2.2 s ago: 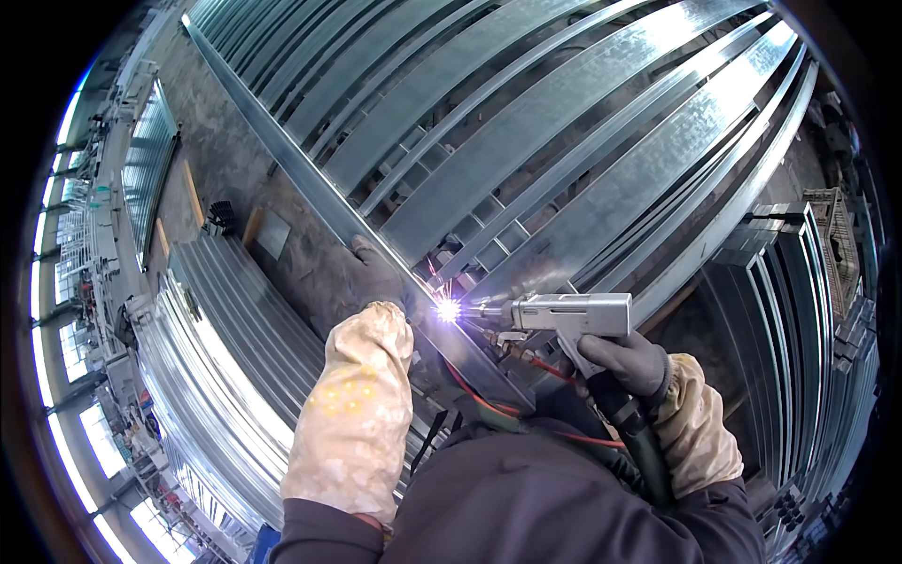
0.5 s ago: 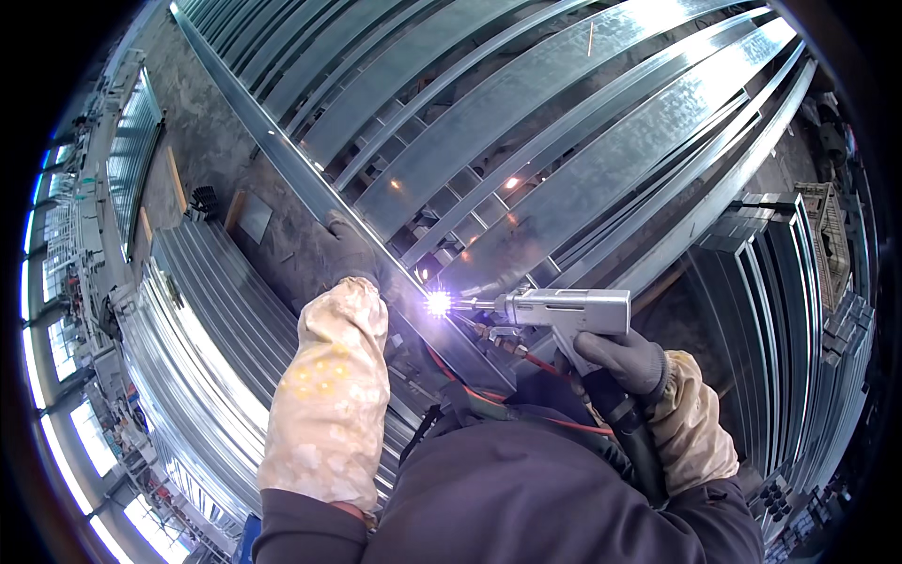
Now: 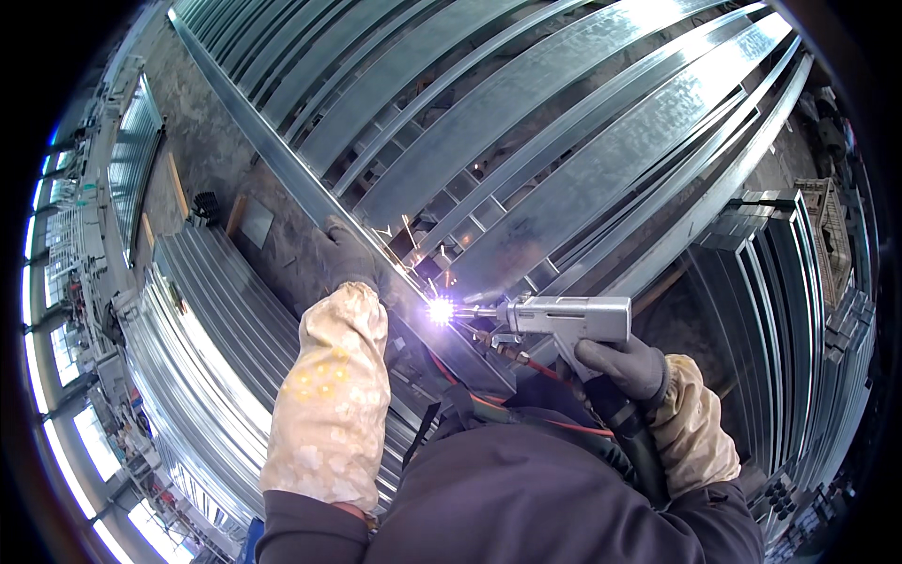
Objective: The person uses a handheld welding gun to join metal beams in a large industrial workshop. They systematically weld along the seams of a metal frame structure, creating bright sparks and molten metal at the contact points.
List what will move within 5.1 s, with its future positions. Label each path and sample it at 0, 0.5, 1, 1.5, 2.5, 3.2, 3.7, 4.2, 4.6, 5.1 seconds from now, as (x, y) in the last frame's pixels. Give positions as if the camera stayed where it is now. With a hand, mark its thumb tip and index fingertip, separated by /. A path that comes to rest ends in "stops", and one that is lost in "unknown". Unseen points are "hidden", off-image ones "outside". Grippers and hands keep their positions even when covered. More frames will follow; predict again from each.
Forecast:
silver handheld welding gun: (574, 321) (578, 331) (581, 331) (581, 333) (585, 343) (582, 340) (571, 321) (588, 331) stops
left hand: (327, 219)/(322, 223) (326, 220)/(322, 224) (327, 218)/(326, 220) (327, 216)/(324, 220) (325, 215)/(318, 220) (325, 211)/(320, 219) (328, 202)/(325, 209) (332, 198)/(328, 204) (336, 196)/(327, 207) (339, 194)/(329, 205)
right hand: (580, 346)/(559, 347) (587, 355)/(566, 358) (588, 356)/(567, 359) (589, 361)/(565, 357) (591, 370)/(566, 355) (587, 369)/(566, 365) (575, 348)/(553, 332) (593, 358)/(572, 337) (596, 356)/(574, 342) (597, 348)/(575, 325)

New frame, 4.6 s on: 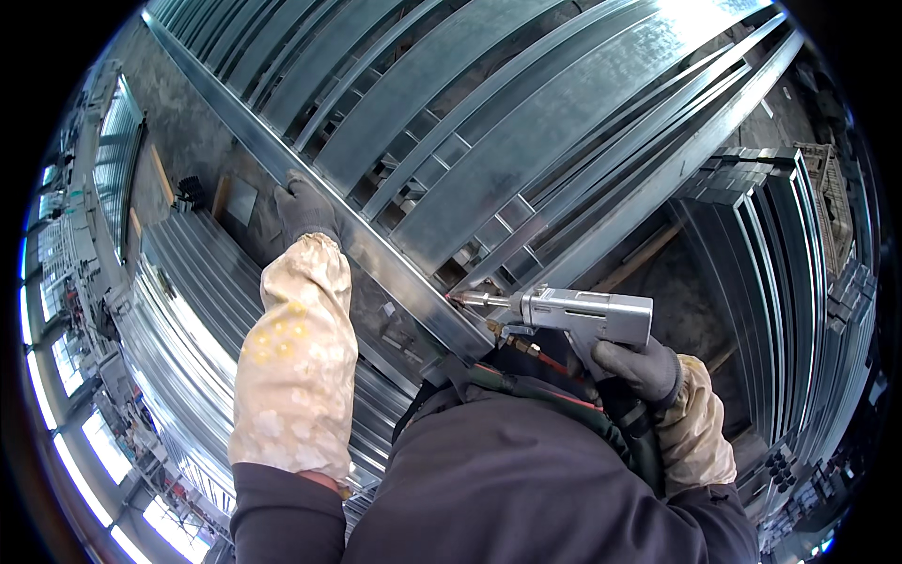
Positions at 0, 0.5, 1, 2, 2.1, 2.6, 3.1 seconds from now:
left hand: (289, 174)/(283, 187) (291, 172)/(285, 185) (292, 172)/(288, 184) (297, 167)/(294, 178) (296, 168)/(294, 179) (301, 163)/(297, 175) (305, 161)/(303, 173)
right hand: (599, 349)/(571, 329) (599, 341)/(571, 309) (601, 343)/(574, 333) (606, 349)/(580, 338) (606, 348)/(582, 337) (604, 346)/(579, 331) (609, 345)/(585, 326)

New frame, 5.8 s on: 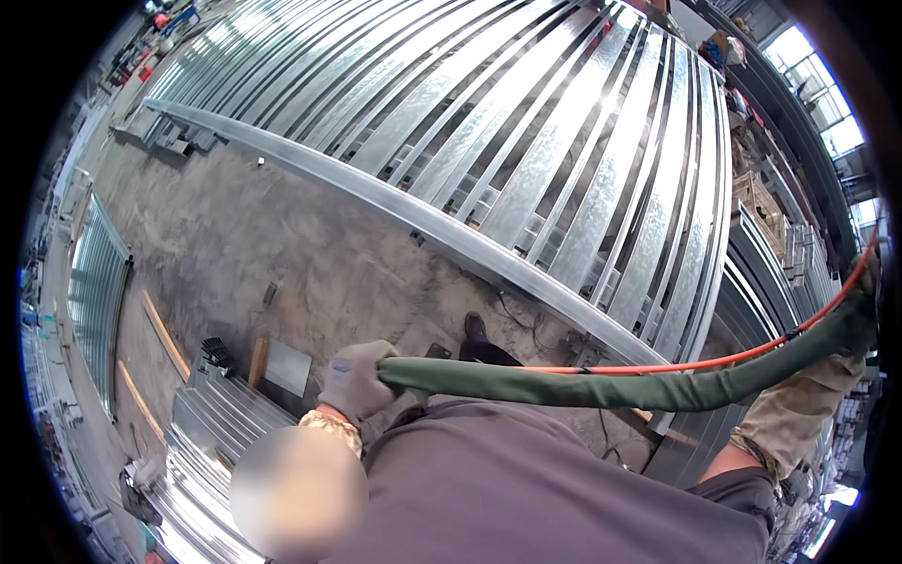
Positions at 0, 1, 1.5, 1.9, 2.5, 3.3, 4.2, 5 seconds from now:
silver handheld welding gun: hidden (590, 200) (577, 196) (567, 188) (567, 192) (568, 194) (574, 203) (581, 210)
green-sleeved welding cable with orange tube: (543, 386) (584, 320) (554, 322) (564, 321) stops
left hand: (411, 375)/(404, 361) (572, 269)/(568, 250) (499, 279)/(484, 288) (537, 266)/(505, 276) stops

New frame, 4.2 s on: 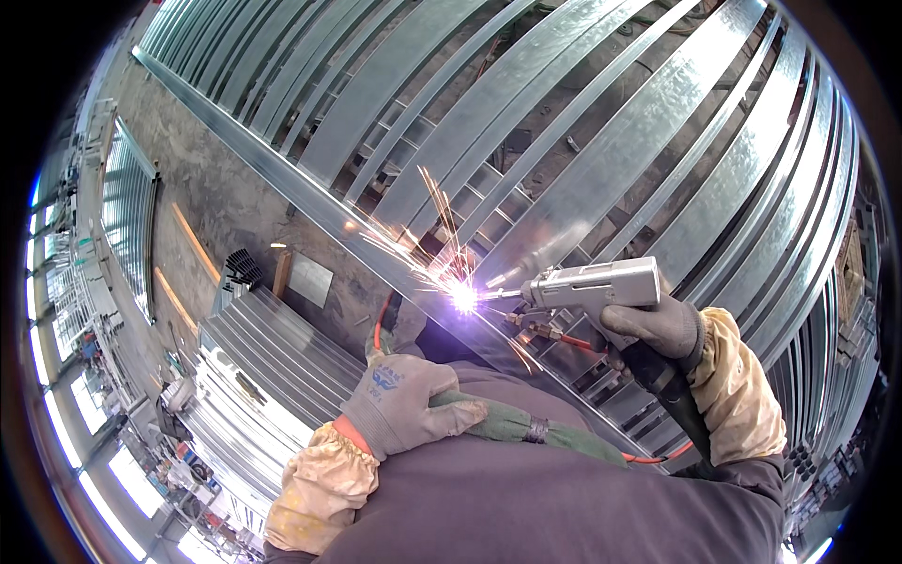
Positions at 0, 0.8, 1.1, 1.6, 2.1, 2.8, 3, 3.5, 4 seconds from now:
silver handheld welding gun: (596, 289) (604, 299) (606, 302) (610, 307) (613, 312) (618, 319) (619, 319) (621, 324) (622, 327)
green-sleeved welding cable with orange tube: (519, 424) (523, 425) (526, 427) (527, 428) (530, 427) stops
left hand: (468, 410)/(438, 405) (476, 411)/(445, 401) (477, 414)/(447, 402) (482, 414)/(447, 401) (484, 412)/(450, 402) (491, 410)/(451, 398) (492, 411)/(454, 398) stops
right hand: (607, 315)/(586, 302) (612, 322)/(590, 316) (613, 326)/(596, 326) (620, 333)/(596, 323) (621, 339)/(600, 329) (626, 343)/(602, 329) (627, 345)/(603, 329) (629, 349)/(606, 337) (631, 355)/(611, 349)

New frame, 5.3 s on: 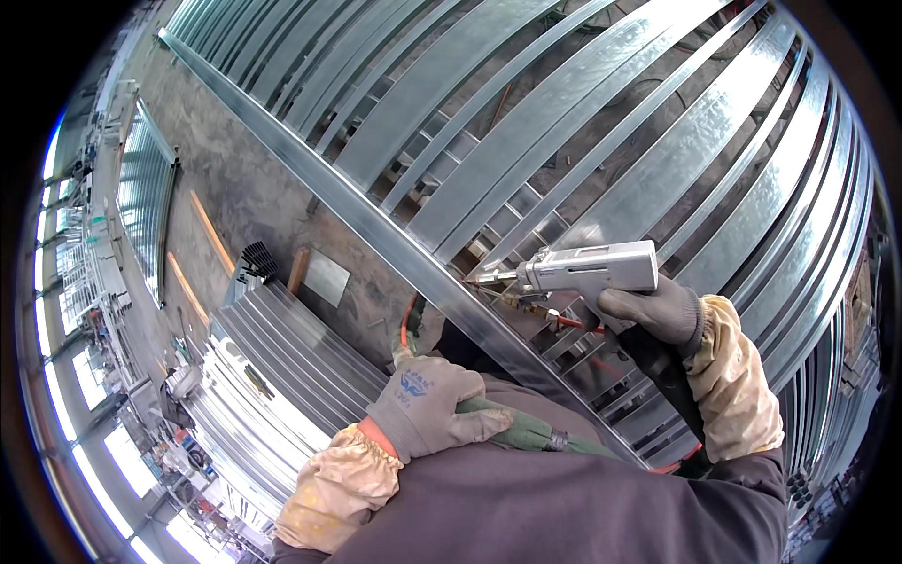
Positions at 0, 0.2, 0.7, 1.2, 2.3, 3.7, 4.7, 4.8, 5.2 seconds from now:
silver handheld welding gun: (593, 272) (592, 272) (593, 275) (597, 280) (604, 251) (528, 205) (534, 212) stops
green-sleeved welding cable with orange tube: (536, 433) (535, 433) (533, 434) (535, 434) (530, 432) (509, 425) stops
left hand: (497, 421)/(465, 409) (496, 421)/(465, 407) (495, 424)/(461, 409) (496, 421)/(464, 408) (491, 421)/(460, 407) (471, 412)/(442, 403) (466, 412)/(443, 405) (466, 412)/(444, 404) (476, 414)/(435, 403)
right hand: (602, 299)/(581, 281) (601, 299)/(584, 289) (602, 302)/(584, 293) (605, 307)/(587, 296) (620, 279)/(592, 265) (534, 223)/(526, 233) (537, 235)/(525, 233) (538, 238)/(526, 235) (541, 242)/(525, 233)

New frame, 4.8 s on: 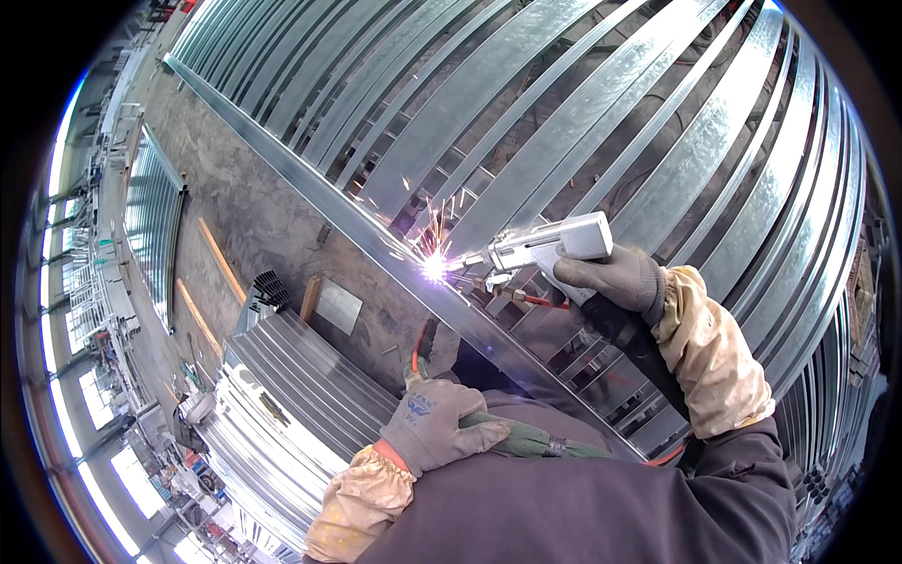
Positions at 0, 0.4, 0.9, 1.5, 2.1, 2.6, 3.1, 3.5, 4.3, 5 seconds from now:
silver handheld welding gun: (552, 248) (555, 252) (559, 257) (564, 261) (569, 267) (575, 273) (580, 278) (583, 283) (584, 270) (503, 205)
green-sleeved welding cable with orange tube: (533, 440) (533, 440) (532, 439) (532, 438) (530, 438) (530, 439) (529, 438) (532, 438) (507, 421) (454, 355)
left hand: (496, 430)/(474, 424) (506, 431)/(466, 423) (498, 429)/(475, 422) (506, 428)/(462, 422) (497, 428)/(471, 419) (505, 428)/(464, 421) (494, 426)/(471, 418) (498, 425)/(471, 417) (470, 406)/(444, 394) (422, 337)/(397, 326)
right hand: (557, 271)/(544, 267) (560, 274)/(544, 265) (565, 276)/(552, 277) (571, 284)/(552, 276) (576, 290)/(559, 284) (581, 294)/(563, 291) (586, 301)/(565, 292) (591, 305)/(572, 296) (592, 292)/(576, 283) (504, 215)/(502, 227)

